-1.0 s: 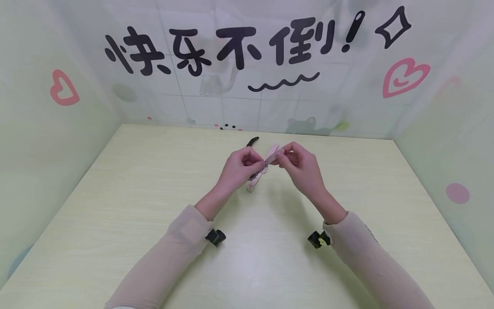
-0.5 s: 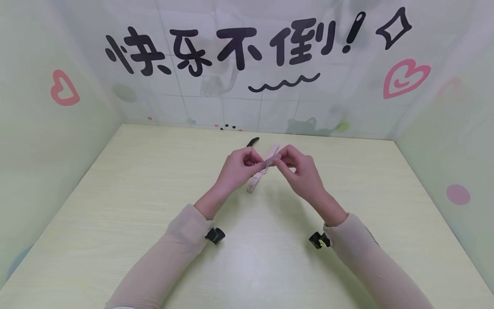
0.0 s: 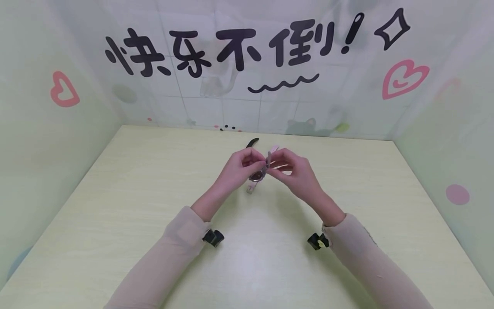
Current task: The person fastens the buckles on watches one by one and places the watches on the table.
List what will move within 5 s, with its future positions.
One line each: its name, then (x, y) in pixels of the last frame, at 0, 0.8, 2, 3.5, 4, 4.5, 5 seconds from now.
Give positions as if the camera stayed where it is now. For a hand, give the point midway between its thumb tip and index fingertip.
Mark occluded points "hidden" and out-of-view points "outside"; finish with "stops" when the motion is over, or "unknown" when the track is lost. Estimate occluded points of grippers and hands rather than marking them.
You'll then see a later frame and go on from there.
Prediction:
right hand: (261, 165) (260, 166) (266, 159) (266, 156) (267, 158) (266, 160) (265, 162)

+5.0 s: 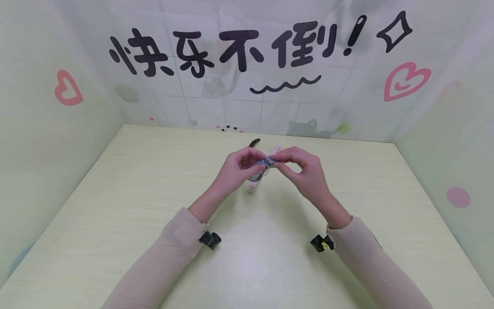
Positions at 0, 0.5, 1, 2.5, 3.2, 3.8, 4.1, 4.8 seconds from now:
blue-gray watch: (260, 170) (260, 169) (260, 169) (261, 170) (268, 172) stops
right hand: (267, 163) (266, 164) (265, 164) (265, 167) (266, 168) (268, 167) (267, 168) (257, 172)

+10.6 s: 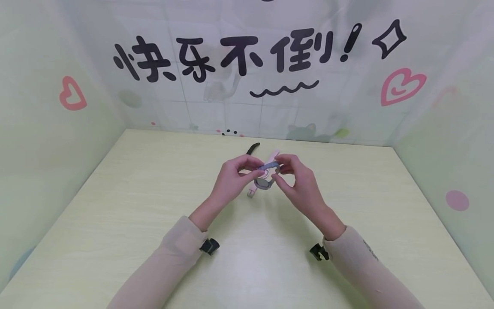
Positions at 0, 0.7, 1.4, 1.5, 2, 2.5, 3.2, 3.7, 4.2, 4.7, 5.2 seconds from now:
blue-gray watch: (266, 175) (265, 171) (266, 170) (267, 170) (269, 168) (269, 169) (274, 162) (278, 155) (283, 154) (283, 157) (283, 163)
left hand: (257, 169) (252, 165) (252, 166) (253, 166) (256, 168) (256, 167) (260, 160) (265, 153) (271, 153) (271, 156) (273, 162)
right hand: (267, 167) (261, 169) (264, 169) (264, 168) (267, 166) (268, 167) (274, 161) (278, 154) (282, 153) (281, 155) (281, 159)

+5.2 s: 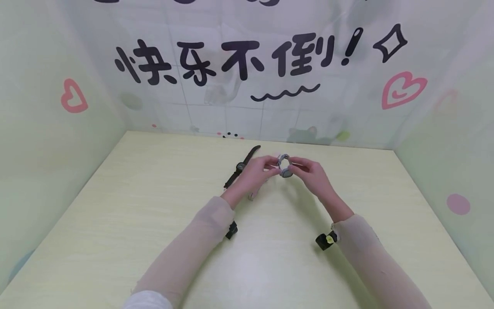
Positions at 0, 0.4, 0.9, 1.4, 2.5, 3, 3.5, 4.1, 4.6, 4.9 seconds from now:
blue-gray watch: (285, 167) (285, 173) (285, 179) (285, 183) stops
left hand: (275, 166) (275, 172) (274, 179) (273, 184) (273, 181) (271, 179) (264, 176) (259, 177) (254, 178) (252, 180)
right hand: (282, 163) (280, 168) (279, 173) (278, 176) (280, 175) (281, 172) (279, 168) (274, 163) unknown

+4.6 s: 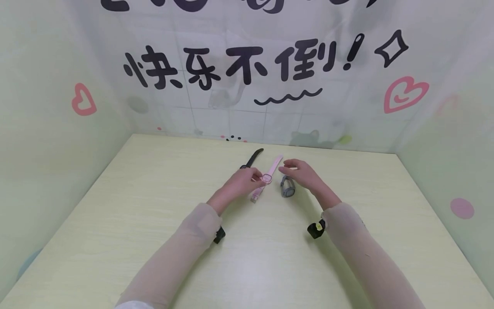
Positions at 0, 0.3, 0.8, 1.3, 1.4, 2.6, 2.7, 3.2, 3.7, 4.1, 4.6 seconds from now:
left hand: (257, 180) (256, 182) (255, 185) (255, 188) (255, 188) (252, 190) (253, 189) (255, 186) (254, 183) stops

